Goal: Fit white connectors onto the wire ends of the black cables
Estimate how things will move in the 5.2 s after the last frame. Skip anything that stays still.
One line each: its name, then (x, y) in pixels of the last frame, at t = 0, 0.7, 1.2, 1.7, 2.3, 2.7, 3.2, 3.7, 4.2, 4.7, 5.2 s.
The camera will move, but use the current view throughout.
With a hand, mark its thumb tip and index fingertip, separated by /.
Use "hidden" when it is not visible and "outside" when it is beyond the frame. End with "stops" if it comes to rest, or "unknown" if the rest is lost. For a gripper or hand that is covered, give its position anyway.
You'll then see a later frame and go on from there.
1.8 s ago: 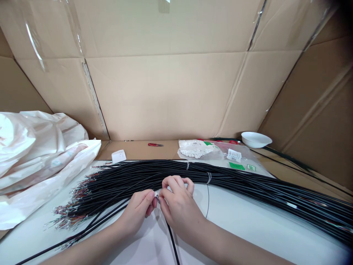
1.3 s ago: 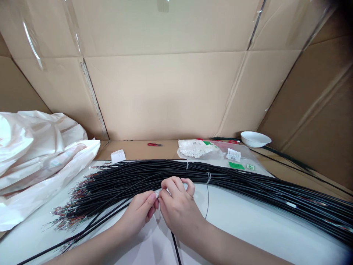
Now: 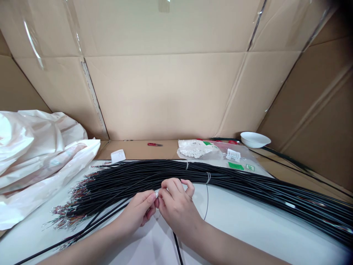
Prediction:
black cable: (176, 241) (170, 230) (171, 230) (169, 232) (171, 234) (171, 234) (171, 235) (171, 235) (171, 235) (174, 244) (175, 243)
left hand: (158, 191)/(154, 208) (151, 185)/(150, 199) (152, 187)/(152, 202) (152, 188)/(152, 204) (156, 193)/(154, 211) (157, 194)/(154, 213) (157, 195)/(154, 213) (156, 194)/(155, 212) (157, 194)/(154, 212) (157, 193)/(155, 210) (156, 190)/(153, 207)
right hand: (162, 194)/(162, 200) (165, 184)/(162, 189) (163, 188)/(160, 193) (158, 200)/(157, 205) (162, 201)/(162, 208) (163, 203)/(162, 207) (163, 203)/(163, 208) (164, 202)/(162, 207) (163, 201)/(163, 205) (164, 198)/(162, 202) (161, 195)/(162, 201)

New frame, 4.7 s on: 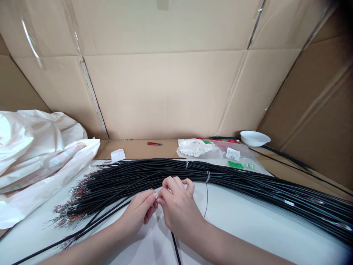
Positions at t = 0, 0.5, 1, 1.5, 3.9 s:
left hand: (157, 192)/(155, 208) (156, 189)/(153, 205) (159, 190)/(154, 208) (155, 186)/(153, 203) (164, 229)/(180, 230)
right hand: (164, 196)/(162, 201) (161, 194)/(161, 199) (161, 194)/(162, 200) (159, 194)/(157, 187) unknown

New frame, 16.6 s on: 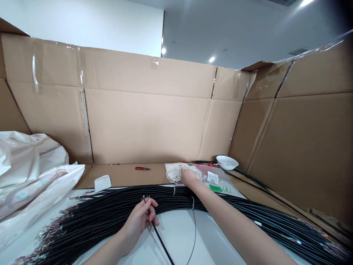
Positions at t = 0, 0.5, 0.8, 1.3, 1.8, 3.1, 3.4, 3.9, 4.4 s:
black cable: (160, 239) (161, 243) (162, 247) (162, 250) (181, 241) outside stops
small white connector: hidden (159, 203) (159, 206) (153, 211) hidden (153, 207) (148, 209) stops
left hand: (152, 198)/(156, 206) (154, 201)/(157, 208) (159, 207)/(159, 216) (154, 202)/(153, 210) (145, 197)/(145, 205) (150, 207)/(153, 211) (156, 207)/(157, 210) stops
right hand: (179, 176)/(182, 173) (159, 202)/(158, 206) (160, 206)/(158, 209) (153, 217)/(157, 217) (160, 209)/(157, 208) (159, 216)/(162, 208) (160, 213)/(162, 211) (161, 210)/(165, 212) (164, 208)/(163, 209)

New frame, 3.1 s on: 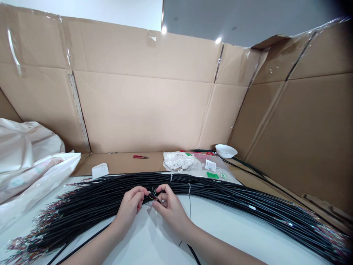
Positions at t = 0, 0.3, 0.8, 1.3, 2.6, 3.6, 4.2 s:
left hand: (145, 192)/(148, 196) (151, 193)/(152, 196) (152, 192)/(152, 197) (152, 192)/(153, 196) (152, 194)/(151, 200) stops
right hand: (154, 201)/(157, 194) (154, 199)/(157, 196) (156, 196)/(160, 197) (159, 194)/(158, 195) (158, 195)/(153, 195) (156, 195)/(156, 199) (159, 192)/(156, 195)

